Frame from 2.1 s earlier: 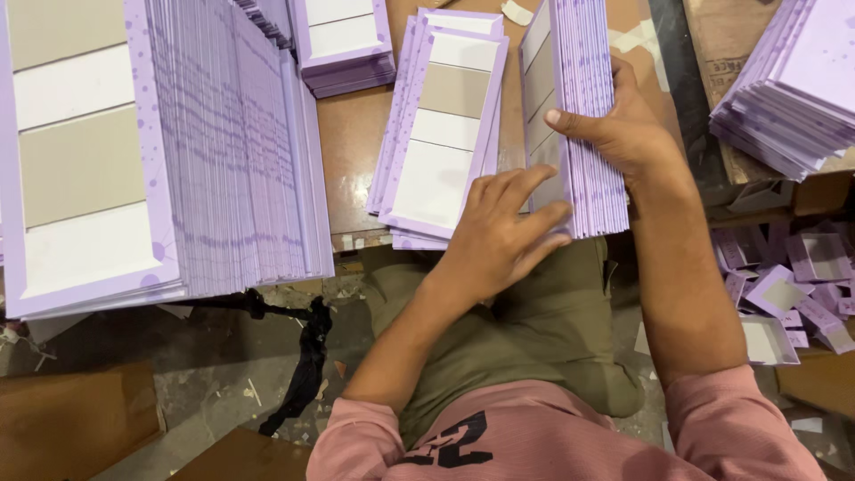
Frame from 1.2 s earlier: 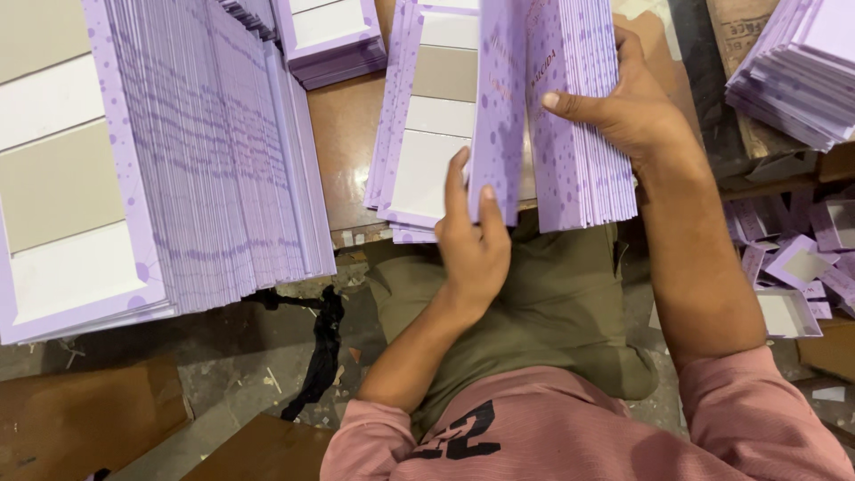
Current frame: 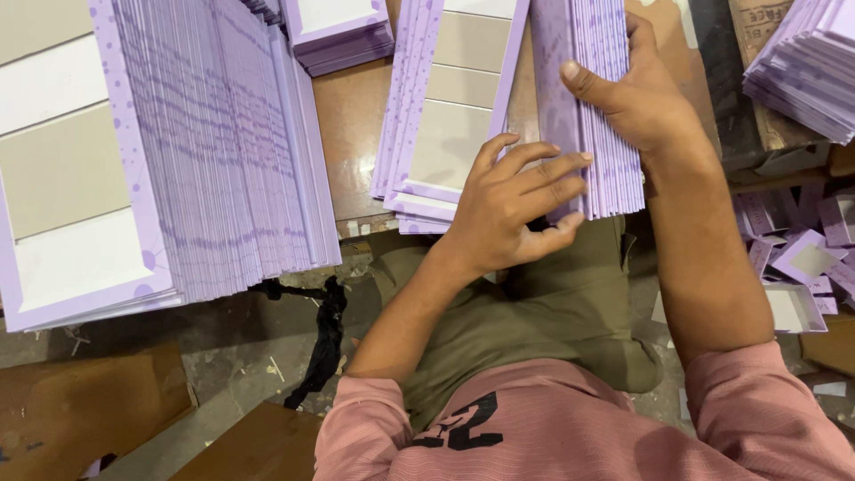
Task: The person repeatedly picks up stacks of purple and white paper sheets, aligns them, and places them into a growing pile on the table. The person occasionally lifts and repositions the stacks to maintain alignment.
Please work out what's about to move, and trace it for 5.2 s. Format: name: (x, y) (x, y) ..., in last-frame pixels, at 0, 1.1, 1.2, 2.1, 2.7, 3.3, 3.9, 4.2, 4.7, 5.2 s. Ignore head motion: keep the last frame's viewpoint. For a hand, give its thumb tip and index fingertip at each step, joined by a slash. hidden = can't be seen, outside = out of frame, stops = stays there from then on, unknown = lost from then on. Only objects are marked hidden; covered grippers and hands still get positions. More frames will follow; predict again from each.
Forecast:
bundle of purple cardboard sheets: (590, 99) (598, 104) (599, 105) (608, 102) (609, 100) (599, 99) (590, 93) (594, 99) stops
purple-edged cardboard sheet: (557, 96) (465, 95) (465, 95) (465, 95) (465, 95) (465, 95) (465, 95) hidden hidden hidden
purple-edged cardboard sheet: hidden hidden hidden (562, 83) (560, 82) (558, 80) (489, 86) (435, 87) (432, 93) hidden
purple-edged cardboard sheet: hidden hidden hidden hidden hidden hidden (559, 72) (555, 75) (507, 75) (433, 91)
left hand: (575, 215)/(575, 187) (591, 228)/(601, 178) (593, 226)/(599, 186) (579, 192)/(583, 142) (573, 181)/(590, 145) (570, 180)/(580, 145) (481, 178)/(476, 140) (472, 194)/(481, 172) (488, 153)/(450, 105) (439, 169)/(417, 144)
right hand: (567, 69)/(612, 16) (592, 46)/(608, 15) (592, 42)/(606, 13) (588, 50)/(616, 10) (586, 59)/(616, 17) (582, 57)/(602, 21) (586, 62)/(608, 22) (584, 63)/(610, 24) (564, 90)/(619, 28) (602, 54)/(608, 25)

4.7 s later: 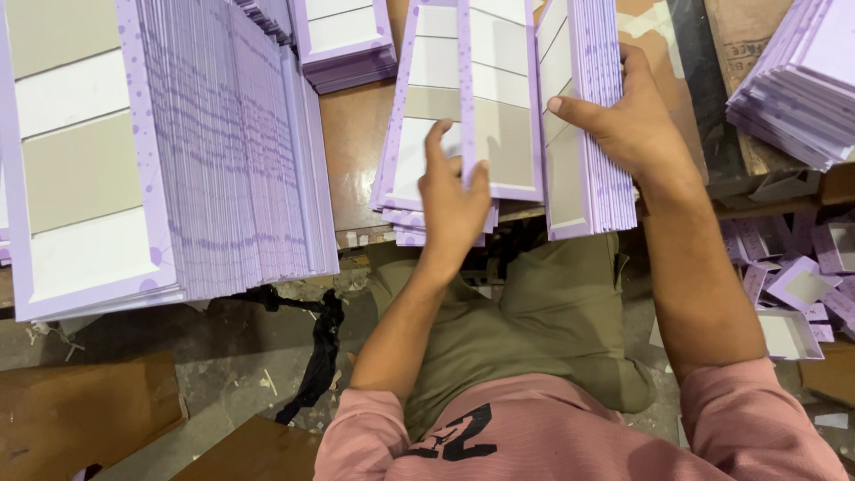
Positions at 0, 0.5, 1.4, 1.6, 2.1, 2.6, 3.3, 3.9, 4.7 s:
purple-edged cardboard sheet: (501, 88) (430, 101) (429, 96) (429, 96) (429, 96) hidden hidden hidden hidden
purple-edged cardboard sheet: hidden hidden (556, 110) (521, 88) (515, 91) (424, 91) (451, 95) stops
purple-edged cardboard sheet: hidden hidden hidden hidden hidden hidden hidden (559, 106) (527, 92)
left hand: (483, 162)/(447, 115) (436, 175)/(415, 151) (583, 233)/(587, 200) (564, 213)/(564, 178) (478, 218)/(487, 164) (450, 148)/(385, 113) (425, 150)/(390, 111) (602, 235)/(606, 182) (524, 176)/(508, 137)
right hand: (555, 104)/(608, 47) (591, 70)/(597, 44) (589, 67)/(598, 40) (591, 67)/(596, 40) (590, 65)/(605, 34) (586, 62)/(596, 31) (589, 69)/(599, 42) (594, 66)/(603, 40) (586, 73)/(596, 46)

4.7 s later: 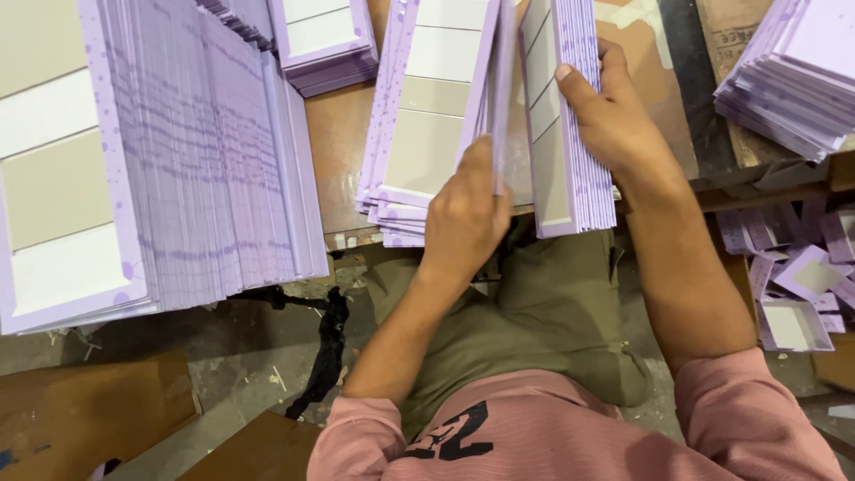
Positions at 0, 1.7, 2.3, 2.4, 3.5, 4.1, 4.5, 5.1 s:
bundle of purple cardboard sheets: (568, 112) (558, 91) (563, 86) (563, 86) (583, 95) (561, 95) (564, 86) (566, 94)
purple-edged cardboard sheet: (504, 94) (410, 97) (410, 97) (410, 97) (410, 97) hidden hidden hidden
purple-edged cardboard sheet: hidden hidden hidden hidden (511, 110) (397, 103) stops
left hand: (503, 178)/(486, 140) outside (548, 41)/(520, 14) (546, 41)/(519, 13) (501, 240)/(510, 188) (370, 215)/(400, 172) (531, 201)/(509, 157) (514, 190)/(491, 159)

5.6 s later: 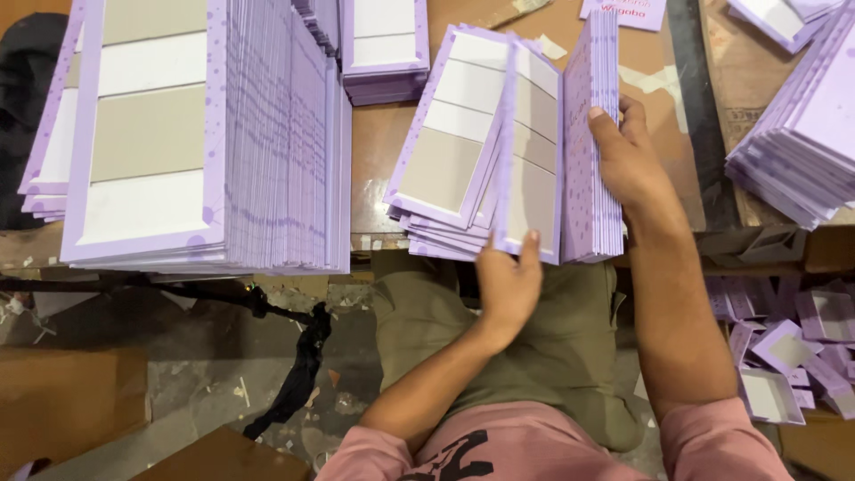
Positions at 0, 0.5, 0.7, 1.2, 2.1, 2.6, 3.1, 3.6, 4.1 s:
bundle of purple cardboard sheets: (593, 139) (589, 133) (596, 138) (597, 139) (602, 143) (611, 140) (600, 139) stops
purple-edged cardboard sheet: (530, 150) (455, 122) (460, 120) (460, 120) (460, 120) (460, 120) (460, 120) (460, 120) hidden
purple-edged cardboard sheet: hidden hidden hidden hidden (571, 134) (574, 127) (565, 124) (530, 139) (471, 114)
left hand: (532, 229)/(524, 215) (424, 185)/(428, 197) (424, 206)/(413, 227) (613, 247)/(611, 220) (588, 235)/(577, 179) (586, 235)/(575, 182) (561, 229)/(547, 188) (516, 216)/(495, 189) (429, 178)/(396, 151)
right hand: (594, 109)/(604, 95) (593, 107)/(601, 95) (602, 109)/(607, 93) (600, 109)/(607, 92) (590, 120)/(612, 96) (591, 118)/(614, 96) (601, 115)/(615, 89) stops

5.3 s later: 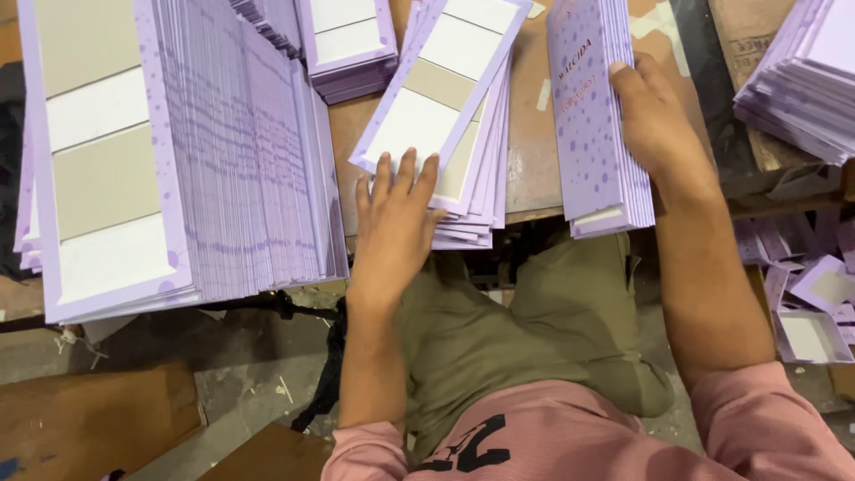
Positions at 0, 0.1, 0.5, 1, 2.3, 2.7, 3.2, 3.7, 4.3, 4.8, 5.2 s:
purple-edged cardboard sheet: (583, 102) (585, 107) (567, 106) (546, 107) (563, 109) (527, 120) (443, 99) (441, 102) (441, 102) hidden hidden
purple-edged cardboard sheet: hidden hidden hidden hidden hidden (572, 127) (568, 126) (564, 126) (527, 90) (440, 88) (436, 92)
purple-edged cardboard sheet: hidden hidden hidden hidden hidden hidden hidden hidden (572, 126) (569, 123) (558, 115)
left hand: (430, 211)/(430, 159) (471, 208)/(462, 158) (605, 237)/(605, 179) (560, 205)/(556, 172) (603, 241)/(586, 188) (541, 208)/(506, 171) (426, 172)/(381, 146) (593, 251)/(576, 185) (498, 188)/(495, 157) (464, 222)/(472, 169) (565, 200)/(576, 183)
right hand: (619, 72)/(609, 63) (614, 72)/(604, 62) (598, 81)/(600, 64) (594, 83)/(602, 64) (589, 96)/(598, 67) (588, 96)/(600, 70) (584, 96)/(602, 65) (580, 96)/(600, 68) (575, 98)/(600, 67) (576, 100)/(602, 72) (576, 106)/(605, 75)

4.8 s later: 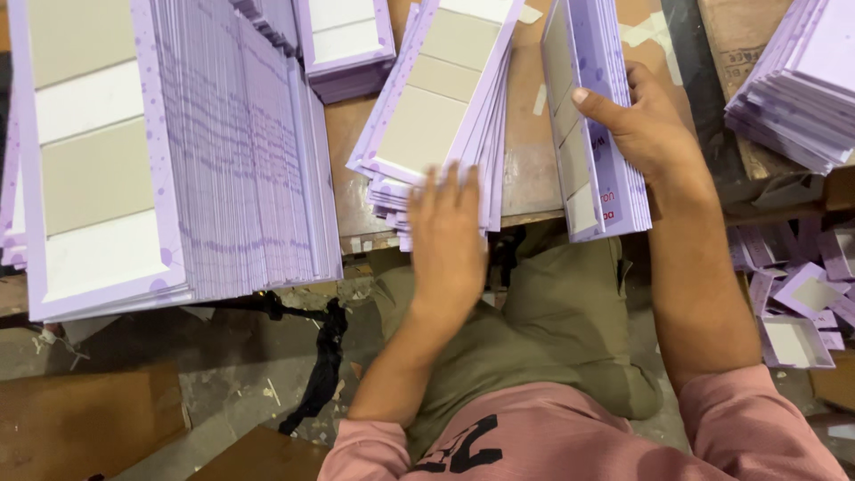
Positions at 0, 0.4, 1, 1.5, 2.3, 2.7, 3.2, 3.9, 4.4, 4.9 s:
purple-edged cardboard sheet: (570, 120) (560, 111) (445, 67) (447, 84) (447, 84) (447, 84) (447, 84) (447, 84) hidden hidden
purple-edged cardboard sheet: hidden hidden (576, 115) (581, 123) (527, 115) (457, 40) (495, 104) (447, 69) (450, 90) (450, 90)
left hand: (465, 219)/(473, 165) (566, 197)/(577, 180) outside (598, 120)/(561, 57) (507, 154)/(485, 96) (441, 97)/(406, 55) (492, 79)/(483, 45) (395, 117)/(407, 116) (446, 189)/(468, 206) (610, 184)/(571, 160)
right hand: (578, 97)/(603, 69) (578, 103)/(606, 72) (606, 68)/(597, 67) (611, 74)/(593, 67) (603, 77)/(591, 68) (602, 80)/(591, 72) (602, 78)/(594, 66) (605, 77)/(596, 67) (605, 73)/(594, 68) (593, 78)/(587, 71)

